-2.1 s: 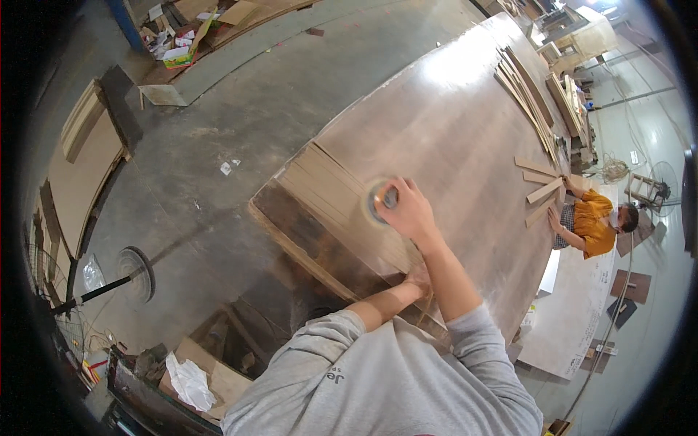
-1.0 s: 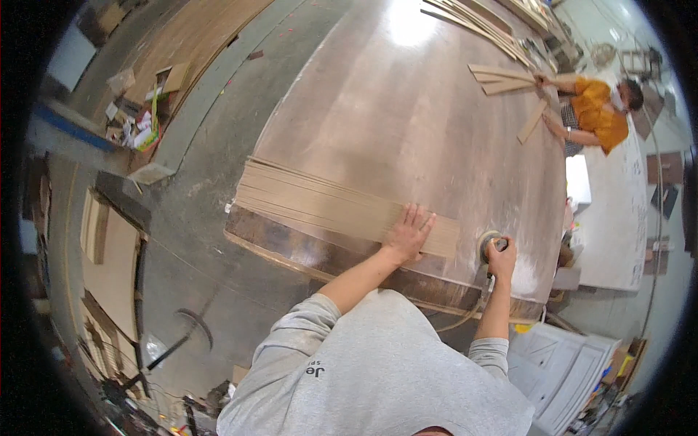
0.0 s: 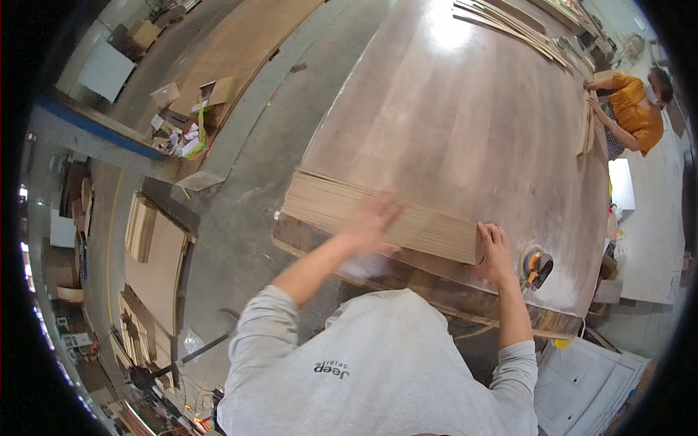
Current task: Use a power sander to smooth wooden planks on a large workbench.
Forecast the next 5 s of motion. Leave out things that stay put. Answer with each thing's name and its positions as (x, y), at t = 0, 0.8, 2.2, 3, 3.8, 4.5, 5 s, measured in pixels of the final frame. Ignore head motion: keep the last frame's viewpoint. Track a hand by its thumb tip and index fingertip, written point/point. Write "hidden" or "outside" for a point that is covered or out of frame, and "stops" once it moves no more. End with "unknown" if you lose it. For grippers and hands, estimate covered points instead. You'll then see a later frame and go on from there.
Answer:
bundle of thin wooden planks: (384, 221) (382, 220) (346, 215) (353, 215) (354, 213) (364, 214) (366, 215)
left hand: (393, 247)/(403, 201) (293, 219)/(305, 171) (260, 188)/(266, 175) (276, 199)/(278, 184) (247, 173)/(261, 172) (254, 172)/(270, 178) (257, 175)/(276, 182)
right hand: (471, 266)/(481, 223) (479, 269)/(488, 224) (384, 246)/(386, 209) (389, 234)/(390, 206) (506, 230)/(517, 223) (504, 236)/(499, 235) (501, 237)/(486, 239)

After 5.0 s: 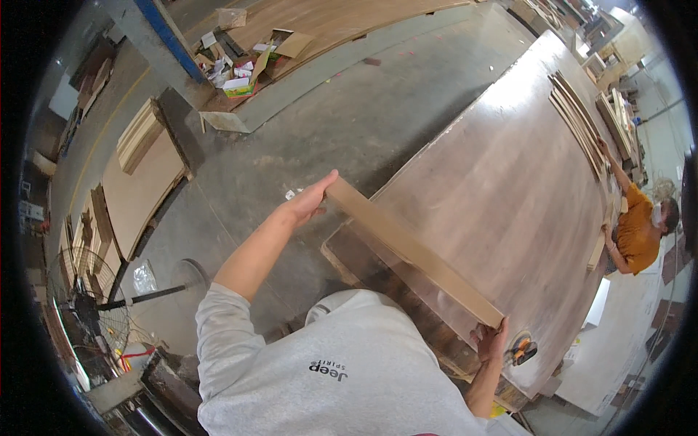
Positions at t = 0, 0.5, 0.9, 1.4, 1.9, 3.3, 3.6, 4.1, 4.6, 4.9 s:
bundle of thin wooden planks: (417, 256) (409, 242) (408, 232) (412, 237) (418, 253) (503, 181) (512, 170) (513, 172) (520, 185) (527, 182)
left hand: (335, 169)/(340, 181) (346, 207)/(347, 209) (362, 201)/(368, 196) (352, 203)/(367, 193) (323, 159)/(332, 172) (451, 96)/(436, 106) (462, 92)/(447, 101) (463, 91)/(448, 99) (484, 109)/(466, 116) (471, 124)/(486, 104)
right hand: (508, 316)/(490, 311) (461, 202)/(446, 197) (378, 181)/(366, 200) (384, 185)/(377, 200) (534, 311)/(526, 305) (554, 238)/(540, 241) (565, 221)/(551, 226) (564, 221)/(551, 226) (570, 241)/(558, 246) (569, 238)/(579, 232)

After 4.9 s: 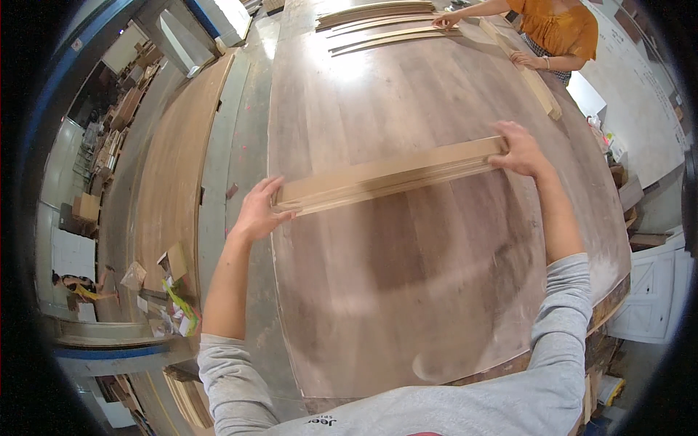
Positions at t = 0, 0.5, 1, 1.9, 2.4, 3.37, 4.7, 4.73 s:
bundle of thin wooden planks: (390, 177) (386, 176) (393, 143) stops
bundle of thin wooden planks: hidden hidden hidden outside outside outside (508, 431) (506, 432)
left hand: (288, 212)/(277, 175) (285, 210)/(283, 182) (342, 351)/(323, 323) (416, 377)/(429, 352) unknown
right hand: (499, 143)/(502, 118) (491, 161)/(480, 135) (549, 281)/(567, 258) outside unknown

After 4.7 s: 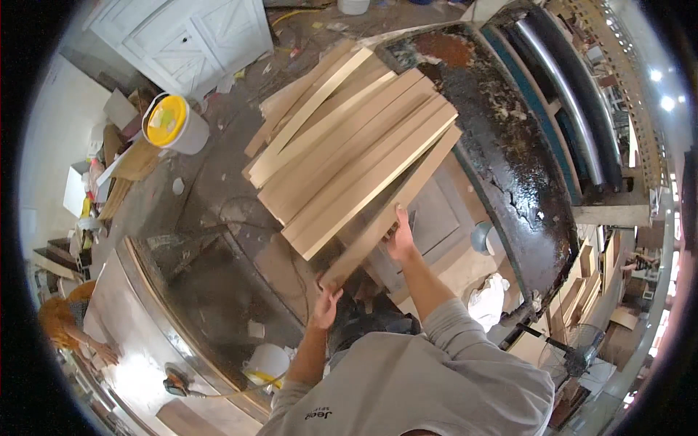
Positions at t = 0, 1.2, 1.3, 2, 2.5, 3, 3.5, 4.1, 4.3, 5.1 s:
bundle of thin wooden planks: (389, 210) (318, 285) (288, 313) (275, 429) (271, 423) (273, 418) (273, 414) (272, 414) (276, 416) (270, 414)
left hand: (323, 282)/(324, 273) (378, 383)/(325, 368) (361, 394)/(309, 388) outside outside (303, 433)/outside outside outside outside outside
right hand: (399, 204)/(393, 203) (344, 313)/(310, 294) (306, 343)/(278, 326) (258, 425)/(265, 425) (261, 419)/(236, 420) (258, 407)/(236, 420) (255, 398)/(234, 413) (255, 401)/(232, 412) (258, 405)/(236, 415) (207, 392)/(194, 379)

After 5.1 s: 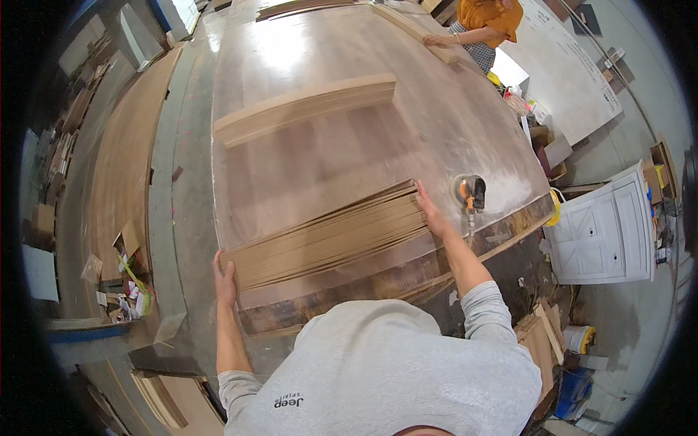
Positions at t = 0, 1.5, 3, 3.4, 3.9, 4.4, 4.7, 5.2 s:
left hand: (231, 262)/(222, 249) (262, 263)/(237, 237) (260, 288)/(232, 249) (233, 258)/(217, 249) (235, 260)/(218, 249) (323, 266)/(310, 224) (329, 261)/(319, 222) (326, 265)/(314, 224)
right hand: (415, 197)/(417, 179) (400, 195)/(408, 189) (380, 248)/(368, 206) (380, 248)/(367, 205) (383, 245)/(366, 205) (373, 245)/(360, 204) (358, 253)/(350, 213) (402, 221)/(417, 190)

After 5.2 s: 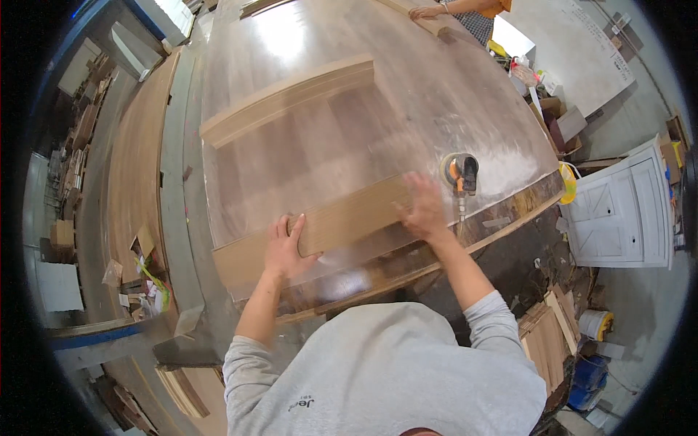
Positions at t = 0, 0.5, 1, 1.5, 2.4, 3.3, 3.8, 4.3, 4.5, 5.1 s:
orange and black orbital sander: (459, 172) (459, 172) (460, 169) (434, 190) (389, 197) (405, 180) (406, 207) (404, 201) (369, 211) (326, 209)
bundle of thin wooden planks: (322, 227) (322, 229) (320, 229) (317, 232) (309, 235) (313, 231) (316, 230) (314, 230) stops
right hand: (391, 207)/(405, 173) (354, 242)/(347, 201) (448, 169)/(468, 149) (439, 176)/(454, 166) (385, 188)/(400, 172) (399, 173)/(413, 158) (403, 200)/(414, 185) (394, 196)/(408, 180) (368, 209)/(378, 190) (333, 209)/(340, 187)

